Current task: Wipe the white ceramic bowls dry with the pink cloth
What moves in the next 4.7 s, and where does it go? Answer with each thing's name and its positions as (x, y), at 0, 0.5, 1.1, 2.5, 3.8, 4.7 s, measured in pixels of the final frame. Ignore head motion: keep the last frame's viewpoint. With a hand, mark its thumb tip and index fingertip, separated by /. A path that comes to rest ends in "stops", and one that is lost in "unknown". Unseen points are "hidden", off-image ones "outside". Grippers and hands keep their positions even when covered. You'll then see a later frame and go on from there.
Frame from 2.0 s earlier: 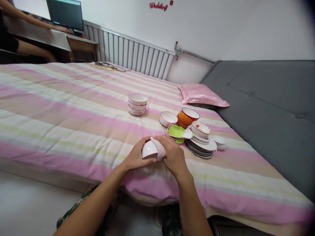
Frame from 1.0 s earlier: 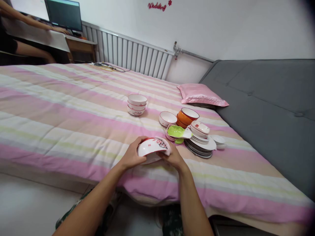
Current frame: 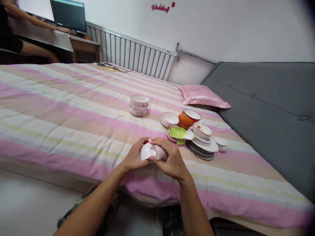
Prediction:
pink cloth: (159, 152) (158, 151) (160, 146) (169, 156) (171, 147) (172, 152)
left hand: (153, 159)/(152, 141) (151, 159)/(153, 141) (149, 160)/(152, 141) (148, 155)/(150, 139) (146, 154)/(148, 138) (146, 154)/(148, 139)
right hand: (151, 158)/(150, 143) (150, 150)/(147, 143) (160, 142)/(153, 139) (173, 137)/(161, 137) (174, 143)/(169, 138) (185, 140)/(181, 137)

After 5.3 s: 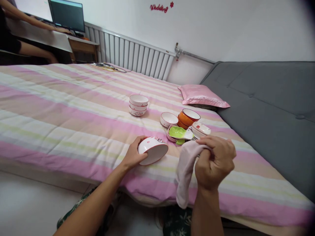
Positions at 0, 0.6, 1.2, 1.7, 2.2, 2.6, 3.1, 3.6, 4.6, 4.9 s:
pink cloth: (186, 168) (163, 139) (164, 137) (155, 141) (158, 141) (158, 162) (157, 144) (156, 146) (163, 141) (151, 145)
left hand: (146, 154)/(148, 138) (152, 159)/(152, 141) (154, 159)/(152, 141) (152, 157)/(151, 140) (150, 155)/(150, 138) (149, 155)/(149, 139) (149, 160)/(152, 141) (153, 160)/(152, 145) (151, 158)/(152, 140) (151, 158)/(150, 145)
right hand: (206, 147)/(195, 144) (167, 138)/(169, 128) (167, 139)/(167, 140) (166, 144)/(162, 134) (169, 150)/(165, 143) (162, 152)/(162, 145) (162, 158)/(152, 137) (156, 153)/(147, 141) (160, 150)/(155, 138) (156, 152)/(146, 141)

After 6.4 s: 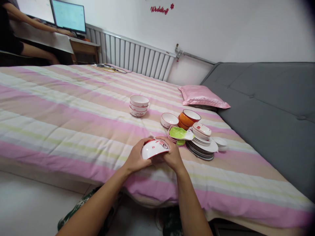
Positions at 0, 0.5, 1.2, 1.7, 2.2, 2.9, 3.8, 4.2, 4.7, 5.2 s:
pink cloth: (160, 139) (158, 138) (154, 142) (153, 143) (161, 146) (158, 144) (162, 156) (166, 143) (155, 146) (157, 151)
left hand: (154, 159)/(153, 141) (153, 159)/(152, 141) (151, 159)/(152, 142) (151, 159)/(152, 143) (154, 159)/(151, 141) (152, 160)/(151, 142) (150, 156)/(152, 139) (152, 162)/(153, 140) (152, 160)/(152, 144) (151, 161)/(150, 148)
right hand: (160, 151)/(156, 139) (160, 153)/(158, 140) (158, 154)/(151, 140) (157, 154)/(148, 142) (162, 159)/(158, 134) (161, 150)/(153, 139) (159, 148)/(156, 139) (162, 147)/(160, 139) (157, 149)/(154, 137) (156, 151)/(149, 143)

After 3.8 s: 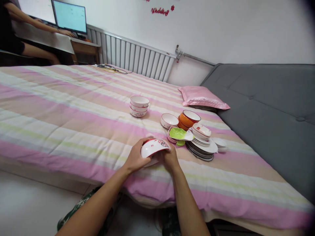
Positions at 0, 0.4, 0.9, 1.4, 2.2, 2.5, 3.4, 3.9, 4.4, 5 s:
pink cloth: (161, 156) (166, 144) (156, 146) (157, 152) (166, 145) (166, 144) (164, 146) (166, 141) (166, 144) (159, 147)
left hand: (150, 157)/(152, 140) (152, 162)/(153, 141) (152, 160)/(152, 144) (151, 162)/(150, 148) (151, 160)/(153, 141) (152, 161)/(153, 141) (153, 160)/(153, 141) (151, 161)/(152, 140) (149, 165)/(153, 142) (148, 165)/(151, 143)
right hand: (159, 149)/(156, 140) (162, 148)/(160, 139) (157, 149)/(154, 138) (156, 152)/(149, 143) (159, 151)/(158, 140) (159, 150)/(159, 141) (160, 148)/(155, 140) (162, 149)/(162, 136) (162, 153)/(158, 141) (157, 153)/(151, 142)

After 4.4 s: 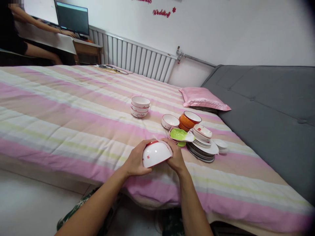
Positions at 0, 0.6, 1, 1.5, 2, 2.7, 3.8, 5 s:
pink cloth: (167, 145) (160, 148) (166, 146) (167, 146) (170, 144) (160, 146) (166, 158) (167, 144)
left hand: (150, 166)/(154, 142) (149, 166)/(152, 143) (150, 165)/(154, 143) (151, 165)/(154, 142) (152, 164)/(154, 142) (152, 163)/(153, 143) (153, 162)/(153, 142) (157, 160)/(154, 140)
right hand: (163, 153)/(159, 141) (159, 154)/(153, 143) (162, 153)/(158, 142) (161, 151)/(160, 142) (165, 148)/(162, 140) (162, 153)/(154, 142) (164, 151)/(160, 142) (167, 147)/(163, 139)

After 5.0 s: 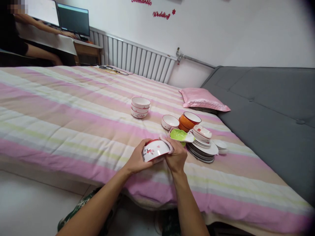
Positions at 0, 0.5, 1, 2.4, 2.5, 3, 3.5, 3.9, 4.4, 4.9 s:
white ceramic bowl with red pattern: (155, 151) (152, 152) (155, 151) (154, 152) (154, 151) (154, 150) (151, 153) (148, 155) (153, 152) (155, 151)
pink cloth: (167, 144) (161, 145) (161, 155) (164, 145) (166, 145) (161, 156) (158, 148) (154, 151) (162, 146) (165, 148)
left hand: (157, 160)/(154, 141) (152, 159)/(153, 141) (151, 157)/(152, 141) (150, 160)/(153, 141) (149, 160)/(153, 141) (152, 158)/(152, 141) (152, 160)/(153, 141) (150, 162)/(151, 150) (154, 160)/(154, 142) (155, 159)/(154, 141)
right hand: (167, 147)/(163, 139) (160, 147)/(157, 140) (162, 149)/(159, 142) (162, 149)/(160, 141) (163, 149)/(160, 141) (160, 149)/(158, 145) (161, 148)/(157, 141) (158, 158)/(150, 144) (160, 156)/(155, 142) (158, 153)/(158, 141)

